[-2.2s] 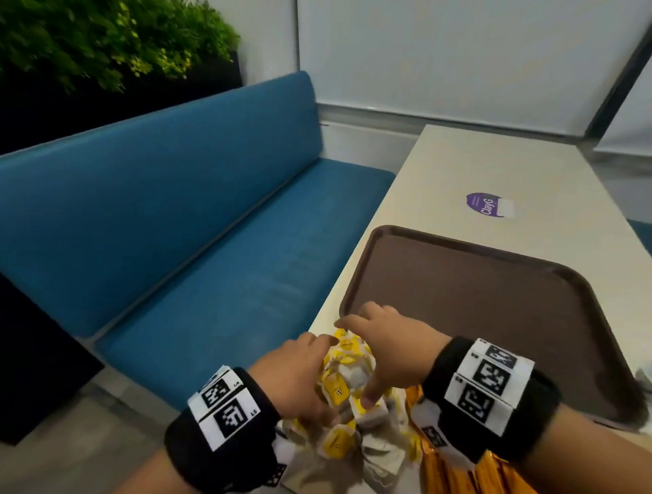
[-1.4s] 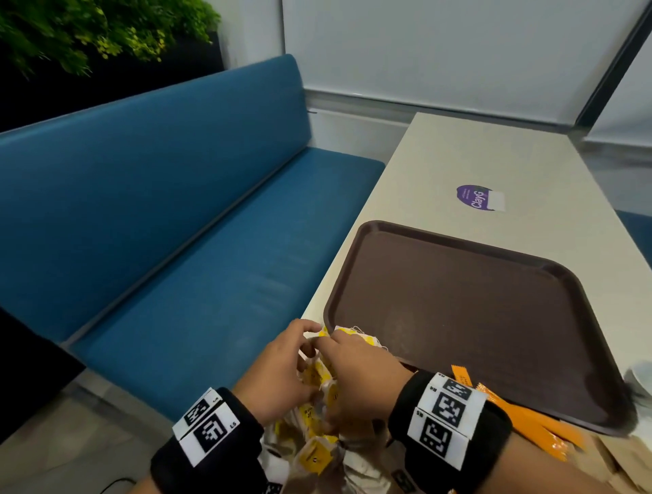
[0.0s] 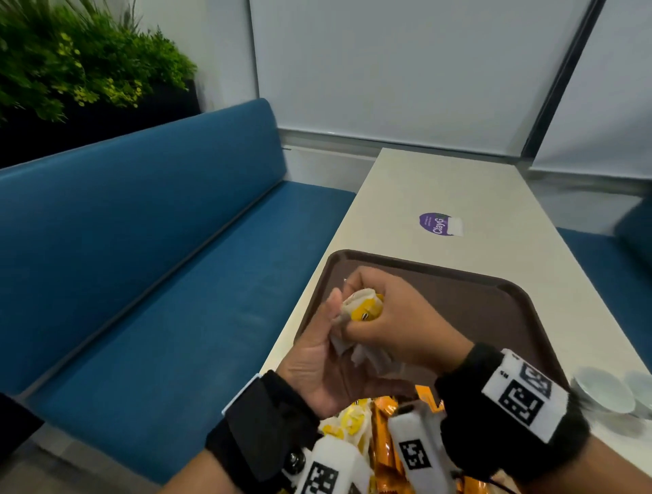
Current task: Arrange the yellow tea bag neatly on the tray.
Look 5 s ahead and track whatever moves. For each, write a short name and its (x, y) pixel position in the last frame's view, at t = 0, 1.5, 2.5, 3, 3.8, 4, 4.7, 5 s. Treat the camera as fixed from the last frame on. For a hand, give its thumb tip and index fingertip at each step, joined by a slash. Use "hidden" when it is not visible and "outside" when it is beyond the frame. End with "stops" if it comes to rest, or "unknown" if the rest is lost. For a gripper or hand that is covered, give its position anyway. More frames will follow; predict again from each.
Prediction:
bunch of yellow-tagged tea bags: (361, 324) (369, 362) (345, 342) (335, 334) (333, 329) (347, 334) (329, 336) (324, 334)
yellow-tagged tea bag: hidden hidden (368, 249) (351, 258) (341, 250) stops
yellow-tagged tea bag: hidden hidden hidden hidden hidden hidden (376, 289) (357, 267)
left hand: (355, 300)/(402, 312) (371, 339)/(397, 356) (341, 324)/(362, 339) (331, 319)/(351, 321) (327, 312)/(349, 319) (340, 317)/(365, 328) (325, 320)/(351, 332) (322, 318)/(349, 332)
right hand: (336, 327)/(342, 306) (379, 349)/(379, 331) (373, 246)/(372, 243) (363, 255)/(358, 250) (366, 285)/(360, 272) (377, 325)/(353, 297) (378, 286)/(378, 278) (359, 265)/(359, 263)

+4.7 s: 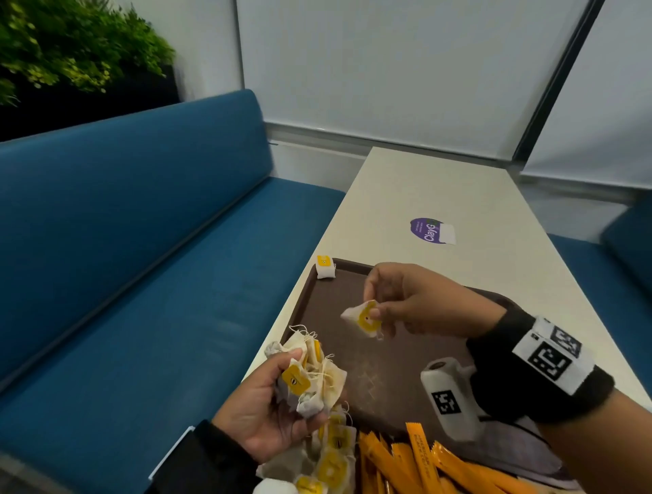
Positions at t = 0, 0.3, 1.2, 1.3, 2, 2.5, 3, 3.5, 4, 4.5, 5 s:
bunch of yellow-tagged tea bags: (308, 373) (302, 369) (293, 359) (294, 361) (300, 360) (333, 393) (308, 378) (296, 356) (290, 358) (304, 362) (316, 372)
yellow-tagged tea bag: (364, 318) (343, 284) (330, 269) stops
yellow-tagged tea bag: hidden hidden hidden hidden hidden (367, 408) (365, 326) (333, 280) (323, 274) stops
yellow-tagged tea bag: hidden hidden hidden hidden hidden hidden (313, 403) (301, 376) (296, 382) (312, 383) (334, 401)
left hand: (303, 354)/(335, 366) (300, 351)/(331, 367) (292, 346)/(320, 351) (291, 349)/(320, 353) (298, 342)/(326, 353) (329, 369)/(365, 381) (314, 356)/(347, 377) (301, 337)/(326, 350) (297, 341)/(324, 359) (309, 339)/(339, 357) (324, 354)/(345, 361)
right hand: (366, 313)/(367, 305) (346, 281)/(346, 279) (334, 270)/(345, 254) (327, 275)/(344, 257) (342, 313)/(337, 301) (371, 394)/(363, 389) (368, 324)/(366, 316) (337, 273)/(338, 274) (333, 272)/(333, 266) (328, 305)/(332, 300) (344, 401)/(344, 386)

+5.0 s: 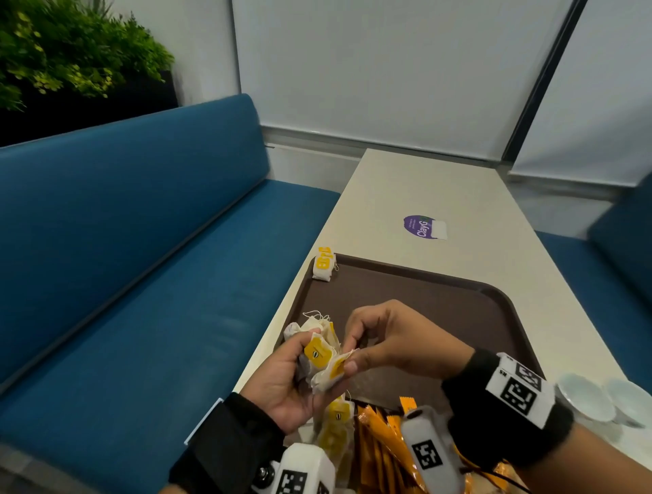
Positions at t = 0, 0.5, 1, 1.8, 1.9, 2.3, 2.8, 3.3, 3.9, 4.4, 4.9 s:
bunch of yellow-tagged tea bags: (317, 348) (287, 344) (294, 329) (308, 343) (314, 348) (340, 367) (350, 382) (356, 372) (350, 374) (337, 367) (328, 373)
yellow-tagged tea bag: (333, 371) (336, 269) (319, 275) stops
yellow-tagged tea bag: hidden hidden hidden hidden hidden hidden hidden hidden (381, 326) (382, 320) (401, 326)
left hand: (324, 331)/(343, 339) (299, 326)/(319, 345) (303, 314)/(326, 333) (315, 326)/(334, 339) (322, 334)/(338, 339) (346, 354)/(376, 362) (358, 364)/(383, 373) (364, 356)/(393, 348) (359, 354)/(380, 360) (350, 347)/(362, 356) (340, 353)/(354, 361)
right hand: (343, 369)/(342, 355) (340, 257)/(345, 260) (320, 268)/(322, 267) (334, 285)/(335, 283) (340, 307)/(340, 302) (365, 349)/(359, 335) (364, 348)/(359, 335) (377, 380)/(348, 343) (378, 323)/(376, 318) (379, 314)/(379, 311) (403, 316)/(400, 312)

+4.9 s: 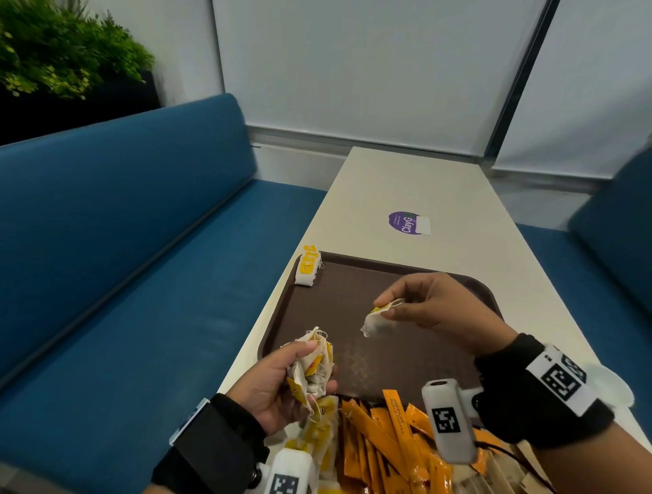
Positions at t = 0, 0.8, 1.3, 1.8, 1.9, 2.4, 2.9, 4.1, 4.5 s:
bunch of yellow-tagged tea bags: (311, 369) (273, 349) (263, 339) (277, 341) (285, 344) (325, 375) (294, 361) (278, 346) (310, 366)
yellow-tagged tea bag: (379, 320) (318, 283) (302, 279) (302, 274) stops
yellow-tagged tea bag: hidden hidden hidden hidden hidden hidden (311, 298) (300, 280) (300, 280)
left hand: (321, 348)/(336, 356) (279, 327)/(302, 335) (270, 320)/(292, 325) (279, 320)/(307, 320) (289, 322)/(313, 319) (333, 349)/(355, 346) (311, 340)/(323, 335) (280, 324)/(308, 325) (316, 341)/(340, 347)
right hand: (382, 309)/(378, 306) (314, 275)/(316, 275) (305, 266)/(304, 267) (305, 274)/(304, 265) (308, 294)/(306, 289) (345, 351)/(330, 341) (319, 291)/(325, 286) (306, 279)/(305, 272) (345, 345)/(321, 336)

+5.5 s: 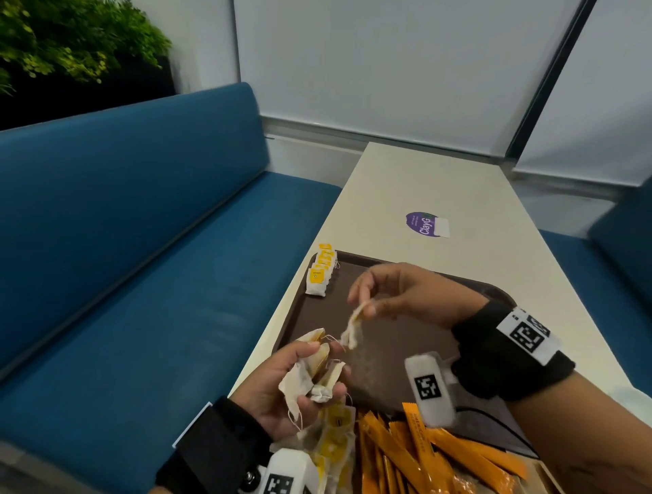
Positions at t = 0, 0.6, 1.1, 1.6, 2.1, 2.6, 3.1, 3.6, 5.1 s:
bunch of yellow-tagged tea bags: (311, 372) (285, 353) (290, 353) (324, 380) (325, 390) (279, 363) (272, 354) (291, 350) (271, 355)
yellow-tagged tea bag: (354, 326) (311, 287) stops
yellow-tagged tea bag: (328, 382) (300, 360) (306, 363) (346, 391) (349, 397) (325, 288) (313, 297) (306, 294) (306, 294)
left hand: (335, 353)/(349, 354) (295, 328)/(318, 331) (301, 328)/(323, 330) (347, 353)/(369, 362) (356, 366)/(369, 370) (296, 338)/(314, 340) (288, 332)/(309, 335) (314, 338)/(322, 333) (285, 324)/(307, 335)
right hand: (357, 314)/(361, 305) (316, 279)/(314, 276) (321, 278)/(323, 264) (370, 371)/(357, 362) (362, 382)/(352, 373) (330, 281)/(331, 278) (317, 277)/(313, 277) (309, 284)/(323, 300) (314, 300)/(310, 296)

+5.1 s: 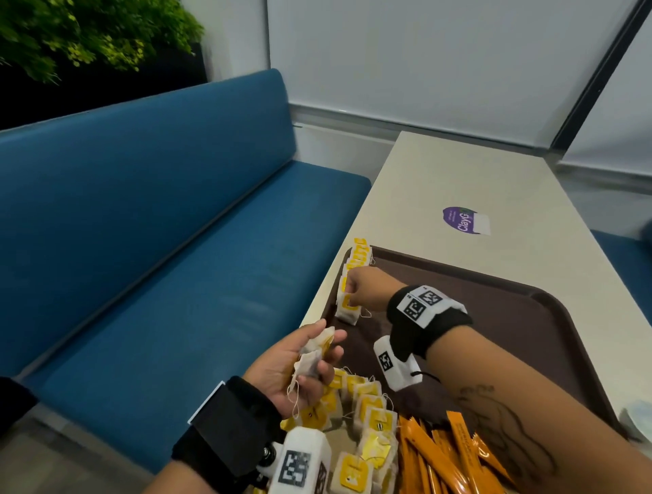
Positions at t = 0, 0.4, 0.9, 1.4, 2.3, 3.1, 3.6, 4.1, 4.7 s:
bunch of yellow-tagged tea bags: (313, 354) (310, 350) (332, 344) (335, 350) hidden hidden hidden hidden hidden
yellow-tagged tea bag: hidden hidden hidden (360, 342) (343, 309) stops
yellow-tagged tea bag: hidden hidden hidden hidden (315, 341) (332, 327) (371, 311) (344, 321) (340, 319)
left hand: (328, 324)/(348, 335) (324, 319)/(344, 331) (338, 314)/(357, 326) (345, 325)/(369, 333) (318, 322)/(327, 323) (341, 330)/(338, 313) (312, 337)/(316, 330) (323, 356)/(325, 340) (324, 366)/(321, 335)
right hand: (352, 297)/(347, 293) (350, 287)/(347, 282) (342, 316)/(358, 322) (354, 350)/(360, 348) (346, 314)/(352, 309) (330, 323)/(342, 322) (374, 304)/(380, 306) (344, 313)/(351, 316) (360, 304)/(370, 295)

